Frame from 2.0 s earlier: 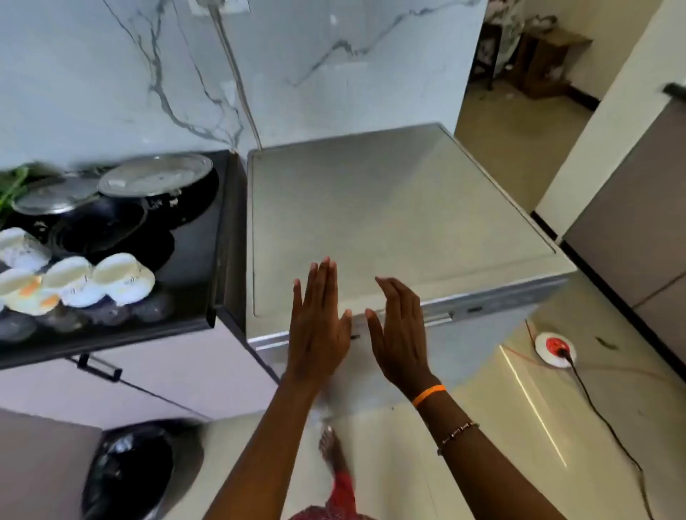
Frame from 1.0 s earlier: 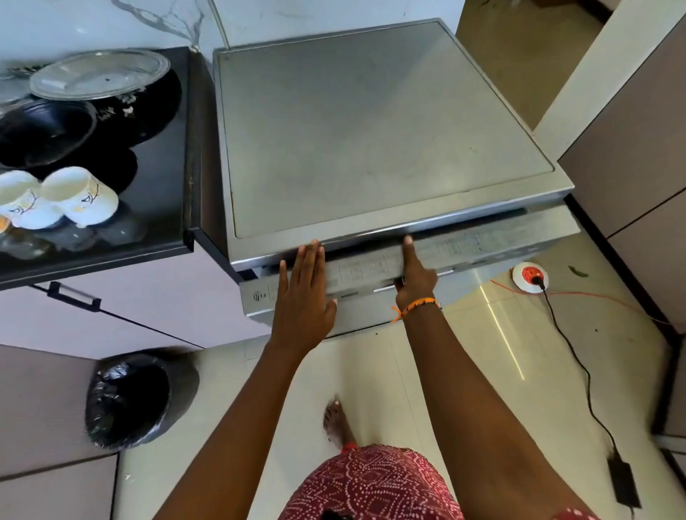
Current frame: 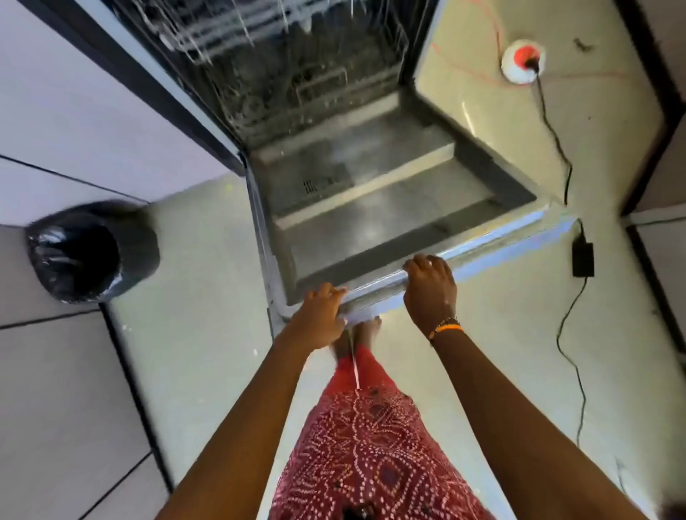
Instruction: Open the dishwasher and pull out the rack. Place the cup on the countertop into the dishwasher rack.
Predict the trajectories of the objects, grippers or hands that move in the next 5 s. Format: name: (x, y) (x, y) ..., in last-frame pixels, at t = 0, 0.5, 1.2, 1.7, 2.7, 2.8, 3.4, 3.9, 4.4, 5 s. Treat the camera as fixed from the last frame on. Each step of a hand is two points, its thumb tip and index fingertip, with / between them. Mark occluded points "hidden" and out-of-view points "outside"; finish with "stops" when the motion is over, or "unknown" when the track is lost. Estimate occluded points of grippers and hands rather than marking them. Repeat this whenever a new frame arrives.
stainless steel dishwasher door: (381, 204) (371, 228) (362, 216) (365, 211) stops
grey wire dishwasher rack: (263, 16) (263, 16) (263, 16) (263, 16) outside outside (325, 59) (323, 78) stops
left hand: (345, 317)/(344, 286) (360, 335)/(360, 321) (345, 306)/(342, 295) (282, 195)/(279, 173) (216, 97)/(204, 48) (226, 116)/(219, 77) (278, 238)/(275, 217) (13, 135)/(9, 111) outside outside
right hand: (421, 294)/(409, 277) (415, 323)/(406, 313) (376, 296)/(370, 283) (316, 168)/(300, 155) (242, 46)/(254, 48) (254, 76)/(264, 76) (306, 206)/(312, 205) (34, 121)/(29, 126) outside outside

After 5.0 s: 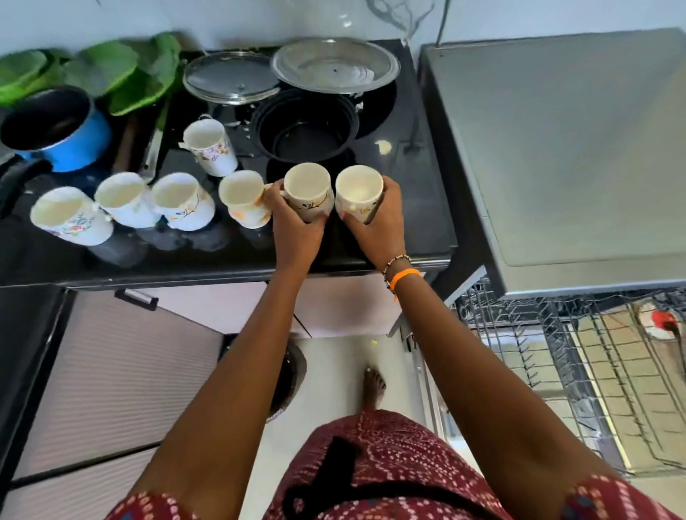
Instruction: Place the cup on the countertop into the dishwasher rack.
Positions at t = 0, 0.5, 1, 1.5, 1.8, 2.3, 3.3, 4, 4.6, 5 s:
white cup with dark branch pattern: (308, 191) (334, 213) (486, 353) (539, 405) (527, 404) (520, 400) (512, 400) stops
white cup with dark branch pattern: (359, 193) (387, 221) (524, 393) (566, 443) (542, 437) (522, 431) (523, 437) stops
white cup with dark branch pattern: (183, 201) (183, 201) (183, 201) (183, 201) (183, 201) (183, 201) (183, 201) (183, 201) (201, 195) (276, 227)
cream cup with orange pattern: (245, 198) (245, 198) (245, 198) (245, 198) (245, 198) (245, 198) (245, 198) (245, 198) (251, 195) (321, 244)
left hand: (327, 210)/(286, 182) (356, 237)/(313, 202) (476, 386)/(478, 327) (525, 421)/(551, 389) (518, 414)/(542, 392) (510, 409)/(531, 381) (420, 336)/(426, 331) (211, 259)/(180, 237) (229, 207)/(181, 202) (296, 247)/(258, 215)
right hand: (340, 211)/(374, 182) (359, 237)/(402, 209) (491, 394)/(543, 389) (553, 455)/(579, 437) (532, 454)/(557, 421) (517, 439)/(531, 412) (442, 347)/(429, 337) (265, 249)/(275, 221) (237, 216)/(276, 185) (298, 261)/(346, 237)

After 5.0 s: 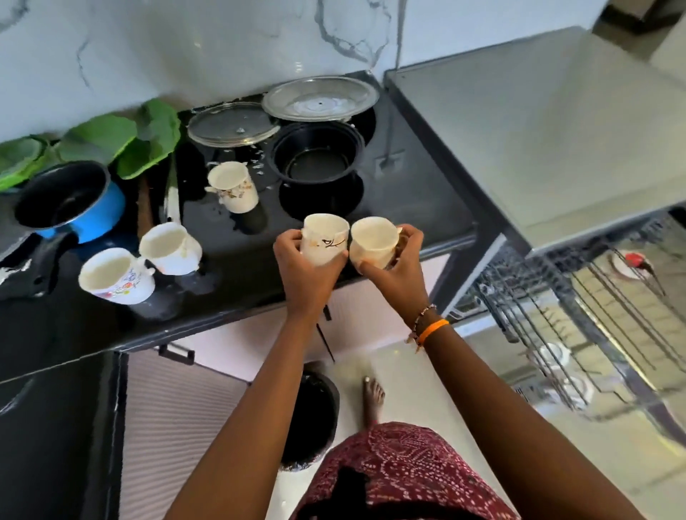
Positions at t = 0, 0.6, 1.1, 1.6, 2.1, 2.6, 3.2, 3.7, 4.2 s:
white cup with dark branch pattern: (324, 239) (572, 314) (611, 316) (599, 335) (609, 329) (594, 341) (590, 336) stops
cream cup with orange pattern: (374, 242) (609, 351) (644, 363) (613, 363) (608, 365) (607, 366) (612, 371) stops
left hand: (346, 253)/(305, 232) (568, 343)/(574, 289) (609, 333)/(613, 298) (587, 334)/(615, 324) (596, 335)/(622, 316) (581, 336)/(613, 330) (541, 311)/(549, 305) (353, 292)/(358, 285) (212, 276)/(175, 269)
right hand: (356, 263)/(391, 233) (572, 348)/(625, 335) (630, 374)/(654, 362) (620, 377)/(618, 352) (616, 379)/(617, 353) (614, 378)/(618, 353) (560, 316)/(553, 314) (377, 285)/(371, 286) (250, 238)/(262, 211)

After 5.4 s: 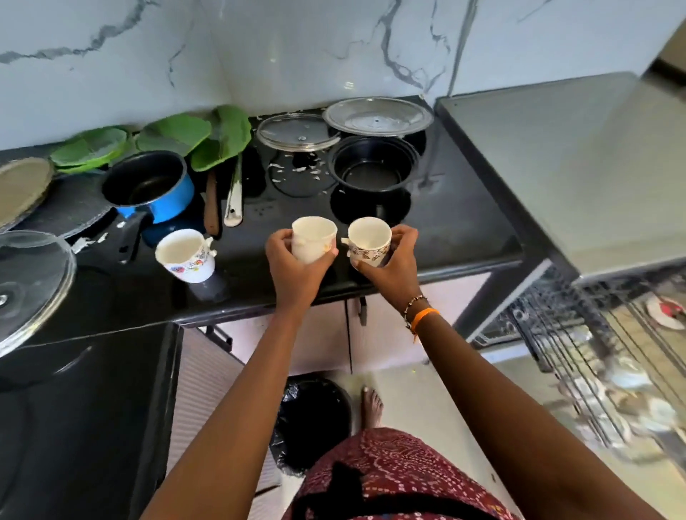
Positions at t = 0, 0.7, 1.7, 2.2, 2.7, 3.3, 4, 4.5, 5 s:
white cup with pale pattern: (313, 239) (638, 318) (666, 361) stops
white cup with small dark flowers: (369, 241) (682, 370) outside outside stops
white cup with colourful flowers: (185, 256) (185, 256) (185, 256) (185, 256) (185, 256) (185, 256) (186, 253) (249, 229) (488, 281)
left hand: (335, 250)/(296, 233) (649, 346)/(638, 289) (657, 358)/outside (657, 362)/(669, 349) (589, 343)/(591, 333) (350, 331)/(352, 322) (180, 283)/(162, 261) (226, 255)/(231, 238) (434, 286)/(452, 280)
right hand: (353, 261)/(387, 234) (660, 365)/outside (681, 392)/outside outside (613, 350)/(604, 344) (386, 304)/(380, 308) (200, 275)/(199, 239) (248, 259)/(255, 218) (459, 300)/(493, 275)

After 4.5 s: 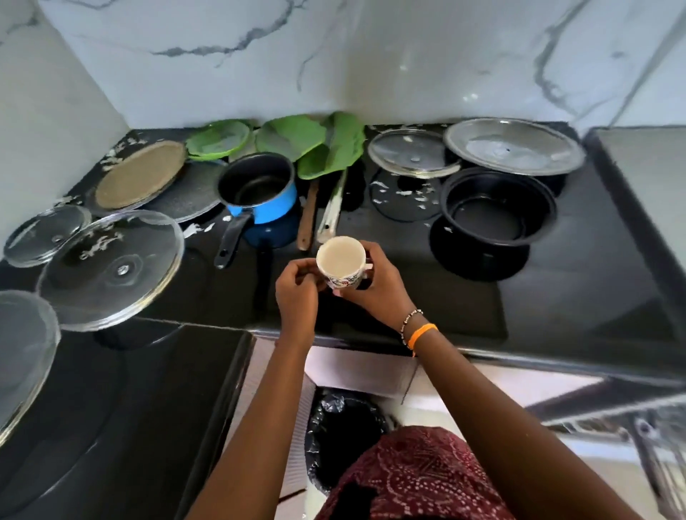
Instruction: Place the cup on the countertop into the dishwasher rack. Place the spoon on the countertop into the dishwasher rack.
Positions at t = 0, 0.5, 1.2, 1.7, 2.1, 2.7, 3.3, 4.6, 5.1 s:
white cup with colourful flowers: (342, 263) (645, 422) outside outside outside outside stops
wooden spoon: (310, 204) (310, 204) (310, 204) (310, 204) (310, 204) (310, 204) (310, 204) (318, 197) (321, 195)
steel serving spoon: (336, 202) (336, 202) (336, 202) (336, 202) (336, 202) (336, 202) (336, 202) (338, 199) (367, 196)
left hand: (313, 279)/(321, 263) (550, 389)/(580, 392) outside outside outside outside (503, 388)/(509, 379) (327, 231)/(315, 215) (328, 213)/(315, 203)
right hand: (333, 290)/(350, 247) (583, 420)/(645, 403) outside outside outside outside (533, 384)/(520, 380) (335, 204)/(342, 198) (360, 199)/(354, 191)

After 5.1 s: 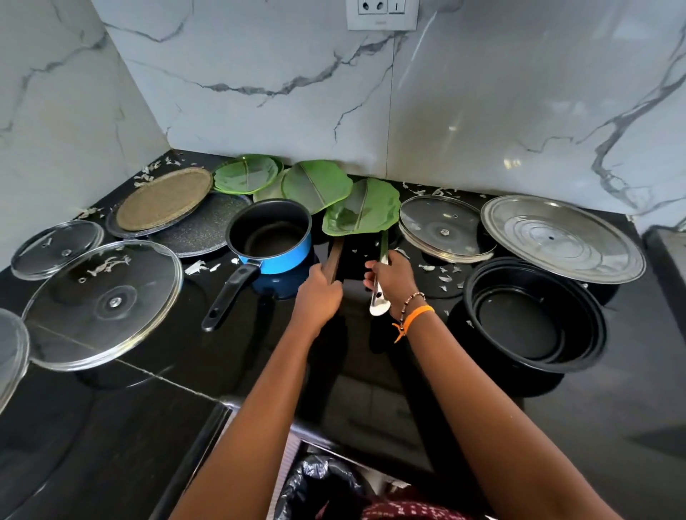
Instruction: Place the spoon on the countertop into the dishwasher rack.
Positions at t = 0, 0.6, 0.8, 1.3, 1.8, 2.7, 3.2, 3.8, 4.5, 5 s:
wooden spoon: (334, 255) (339, 270) (335, 302) (338, 478) outside hidden outside outside outside outside
steel serving spoon: (383, 268) (396, 283) (396, 302) (428, 462) outside hidden outside outside outside outside
left hand: (337, 281)/(325, 265) (325, 273)/(331, 279) (336, 294)/(331, 305) (333, 476)/(359, 452) outside unknown
right hand: (375, 269)/(370, 261) (392, 287)/(385, 280) (390, 307)/(380, 303) (423, 493)/(408, 429) outside unknown

